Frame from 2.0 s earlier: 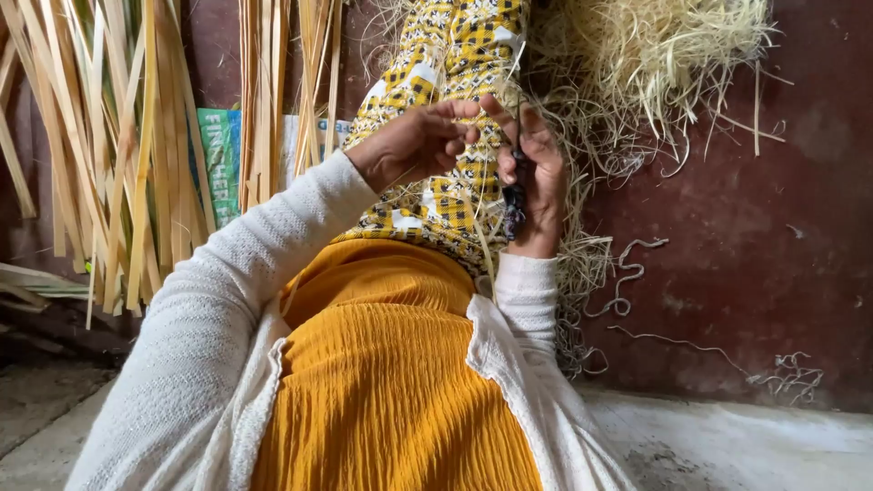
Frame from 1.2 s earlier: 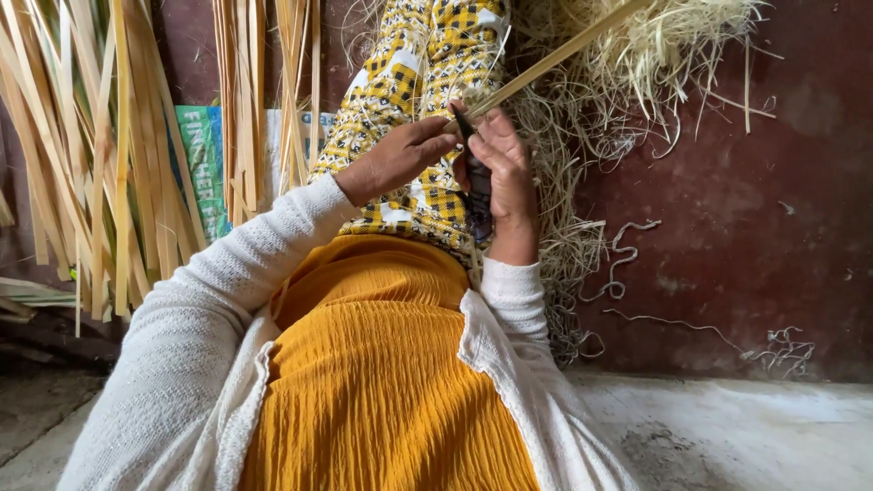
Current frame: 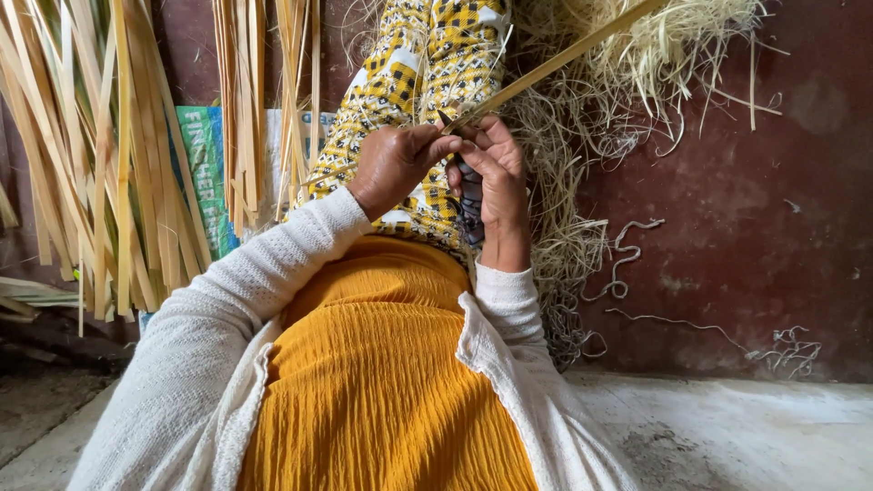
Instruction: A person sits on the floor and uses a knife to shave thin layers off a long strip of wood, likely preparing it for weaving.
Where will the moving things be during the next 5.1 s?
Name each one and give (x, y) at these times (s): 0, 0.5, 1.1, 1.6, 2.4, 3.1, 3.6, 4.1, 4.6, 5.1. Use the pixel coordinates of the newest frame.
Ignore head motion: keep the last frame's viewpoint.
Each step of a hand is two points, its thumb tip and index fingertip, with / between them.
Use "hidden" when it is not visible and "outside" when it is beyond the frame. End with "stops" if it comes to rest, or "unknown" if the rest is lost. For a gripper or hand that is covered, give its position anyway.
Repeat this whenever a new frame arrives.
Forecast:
dark-handled knife: (469, 180) (503, 169) (530, 160) (567, 165) (463, 182) (464, 184) (465, 183) (474, 183) (507, 163) (613, 121)
olive-yellow bamboo strip: (484, 108) (495, 114) (448, 164) (441, 106) (477, 109) (467, 116) (469, 119) (481, 119) (470, 133) (452, 142)
left hand: (456, 140)/(435, 158) (447, 160)/(420, 189) (409, 194)/(379, 226) (359, 181)/(370, 187) (451, 149)/(446, 150) (447, 147)/(445, 147) (451, 146)/(441, 158) (448, 145)/(430, 172) (435, 164)/(413, 194) (381, 188)/(378, 210)
right hand: (463, 142)/(468, 125) (501, 133)/(505, 114) (533, 119)/(534, 98) (577, 122)/(598, 80) (452, 147)/(464, 110) (455, 149)/(455, 125) (455, 148)/(455, 134) (465, 149)/(464, 129) (500, 123)/(499, 109) (631, 77)/(634, 55)

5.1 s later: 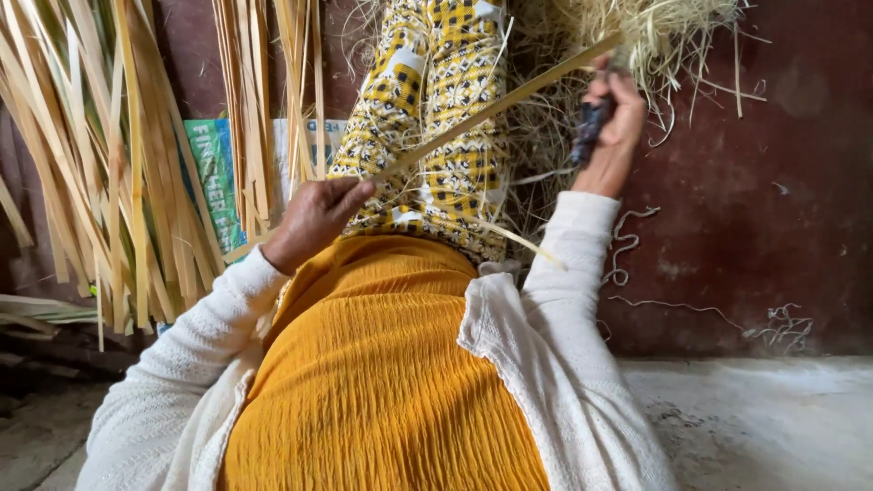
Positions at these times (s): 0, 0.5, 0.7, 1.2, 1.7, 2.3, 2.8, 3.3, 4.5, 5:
dark-handled knife: (596, 116) (537, 178) (500, 181) (464, 193) (464, 191) (477, 180) (509, 170) (596, 140) (467, 182) (480, 174)
olive-yellow bamboo strip: (436, 142) (507, 83) (523, 84) (485, 129) (471, 140) (425, 171) (404, 184) (405, 173) (448, 144) (418, 172)
left hand: (368, 190)/(366, 212) (443, 125)/(441, 146) (454, 136)/(448, 146) (447, 161)/(436, 168) (440, 163)/(420, 181) (404, 188)/(391, 201) (380, 198)/(365, 220) (358, 203)/(345, 226) (411, 171)/(412, 172) (399, 191)/(396, 193)
right hand: (611, 71)/(613, 50) (544, 132)/(557, 82) (498, 137)/(508, 93) (458, 162)/(465, 148) (455, 159)/(457, 145) (471, 148)/(474, 138) (503, 130)/(507, 120) (610, 101)/(609, 83) (455, 151)/(458, 135) (473, 142)/(479, 129)

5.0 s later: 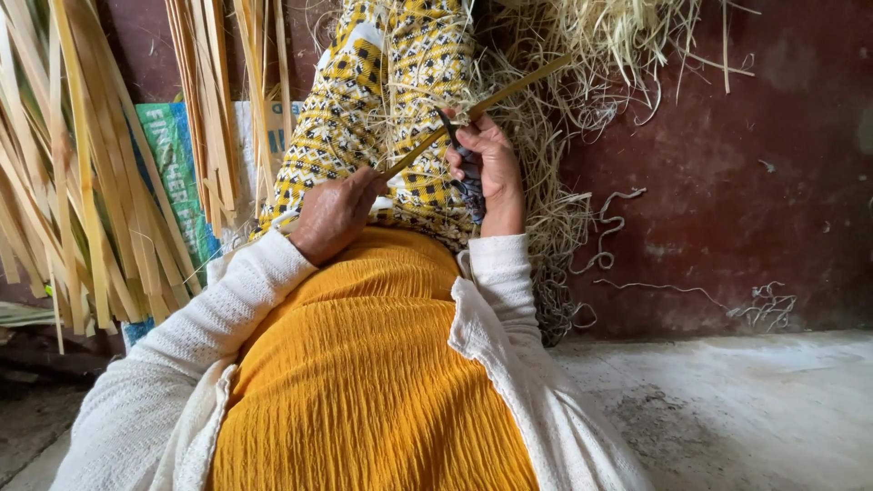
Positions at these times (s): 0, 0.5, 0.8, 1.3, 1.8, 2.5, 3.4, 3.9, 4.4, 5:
dark-handled knife: (467, 164) (488, 152) (496, 150) (564, 140) (429, 179) (450, 165) (548, 157) (453, 163) (444, 169) (472, 147)
olive-yellow bamboo strip: (402, 164) (385, 181) (376, 186) (361, 177) (416, 127) (393, 154) (367, 182) (410, 117) (420, 120) (394, 159)
left hand: (383, 184)/(381, 186) (363, 199)/(363, 201) (353, 204)/(356, 204) (330, 205)/(334, 204) (388, 148)/(394, 151) (376, 173)/(382, 173) (345, 206)/(349, 209) (382, 142)/(389, 150) (391, 145)/(397, 156) (382, 177)/(387, 180)
right hand: (458, 131)/(463, 117) (484, 120)/(487, 106) (490, 111)/(493, 97) (575, 97)/(574, 89) (417, 149)/(410, 135) (436, 132)/(440, 122) (559, 109)/(556, 96) (441, 127)/(442, 108) (428, 134)/(431, 124) (465, 109)/(470, 102)

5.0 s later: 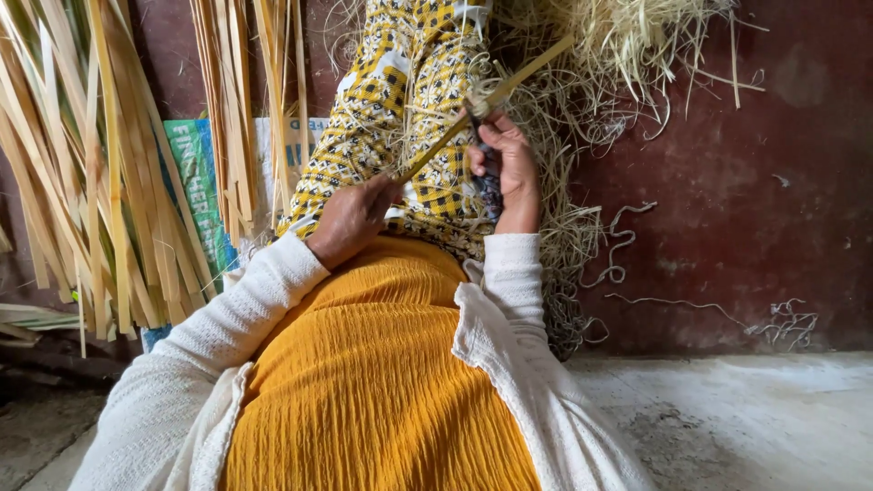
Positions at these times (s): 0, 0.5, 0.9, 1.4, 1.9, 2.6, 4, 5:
dark-handled knife: (486, 161) (527, 157) (587, 158) (472, 188) (443, 203) (452, 201) (547, 172) (458, 183)
olive-yellow bamboo strip: (409, 172) (378, 205) (376, 190) (420, 165) (407, 167) (403, 177) (366, 206) (436, 145)
left hand: (397, 189)/(401, 193) (361, 218)/(367, 222) (343, 221)/(349, 216) (379, 191)/(384, 183) (412, 171)/(411, 166) (405, 182)/(407, 176) (366, 216)/(371, 213) (382, 187)/(391, 180)
right hand: (479, 124)/(484, 117) (532, 116)/(532, 109) (599, 126)/(607, 128) (459, 153)/(458, 146) (428, 173)/(425, 157) (433, 165)/(434, 153) (555, 122)/(553, 110) (443, 148)/(440, 139)

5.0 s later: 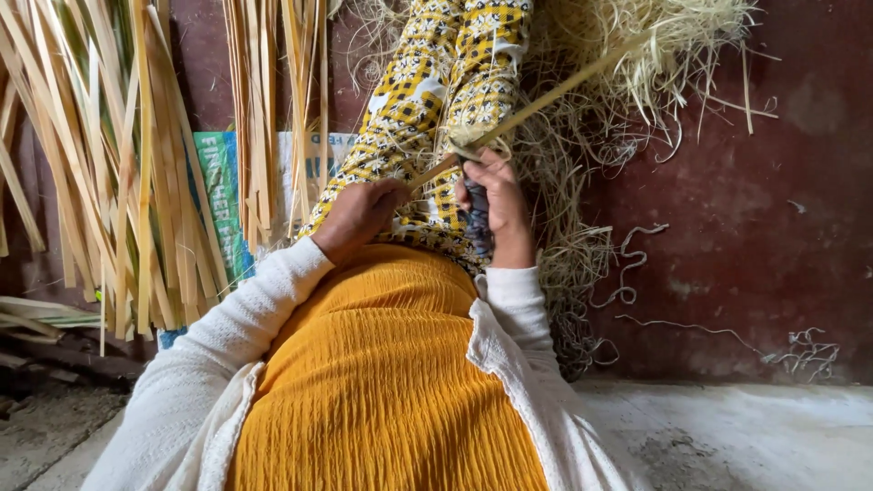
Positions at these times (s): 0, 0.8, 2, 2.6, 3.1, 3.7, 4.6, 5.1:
dark-handled knife: (476, 195) (475, 195) (490, 183) (583, 174) (482, 174) stops
olive-yellow bamboo strip: (457, 157) (480, 134) (406, 173) (193, 120) stops
pale tan bamboo strip: hidden hidden hidden hidden hidden hidden (227, 78) (163, 101)
left hand: (402, 195)/(411, 190) (405, 188)/(413, 186) (365, 195)/(366, 194) (222, 192)/(227, 188) (172, 220)/(158, 193) (266, 165)/(256, 151) (276, 157)/(267, 155) (214, 172)/(212, 180)
right hand: (463, 160)/(461, 151) (455, 160)/(456, 145) (496, 133)/(503, 127) (617, 135)/(618, 149) (493, 133)/(496, 131) stops

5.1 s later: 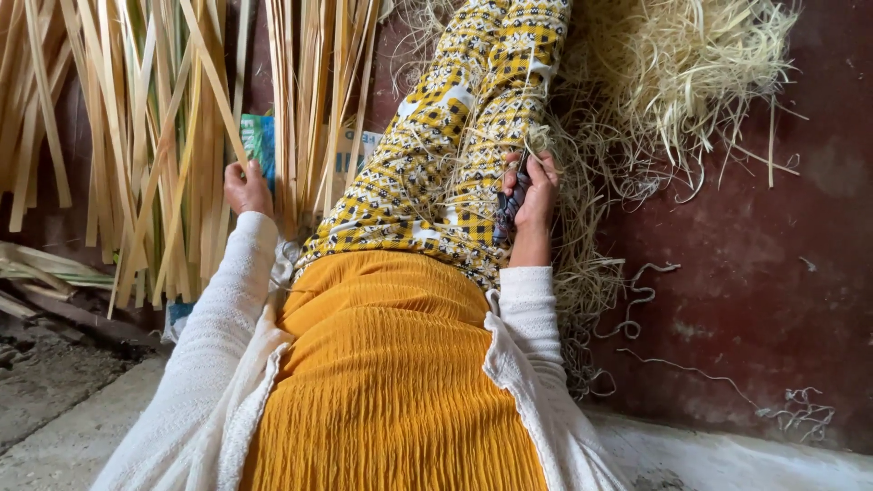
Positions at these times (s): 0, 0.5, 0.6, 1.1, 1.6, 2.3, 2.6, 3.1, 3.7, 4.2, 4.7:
dark-handled knife: (516, 191) (515, 190) (516, 189) (514, 191) (534, 175) (517, 211) (500, 220) (495, 216) (498, 211) (527, 205) (593, 212)
pale tan bamboo strip: (216, 82) (251, 77) (238, 72) (349, 83) (498, 141) (544, 124) (541, 130) (528, 149) (519, 159) (488, 181) (430, 205)
left hand: (252, 156)/(249, 163) (269, 155)/(278, 167) (253, 151)/(268, 158) (319, 148)/(330, 150) (377, 207)/(386, 197) (484, 165)/(493, 166) (496, 187)/(512, 158) (501, 188)/(505, 164) (505, 183)/(500, 178) (486, 206)/(478, 180) (430, 217)/(431, 200)
right hand: (535, 152)/(532, 153) (535, 152)/(533, 152) (535, 152)/(532, 153) (531, 153)/(531, 156) (545, 145)/(539, 135) (525, 174)/(516, 159) (504, 185)/(513, 149) (506, 186)/(517, 158) (505, 183)/(503, 168) (546, 179)/(539, 171) (624, 178)/(630, 190)

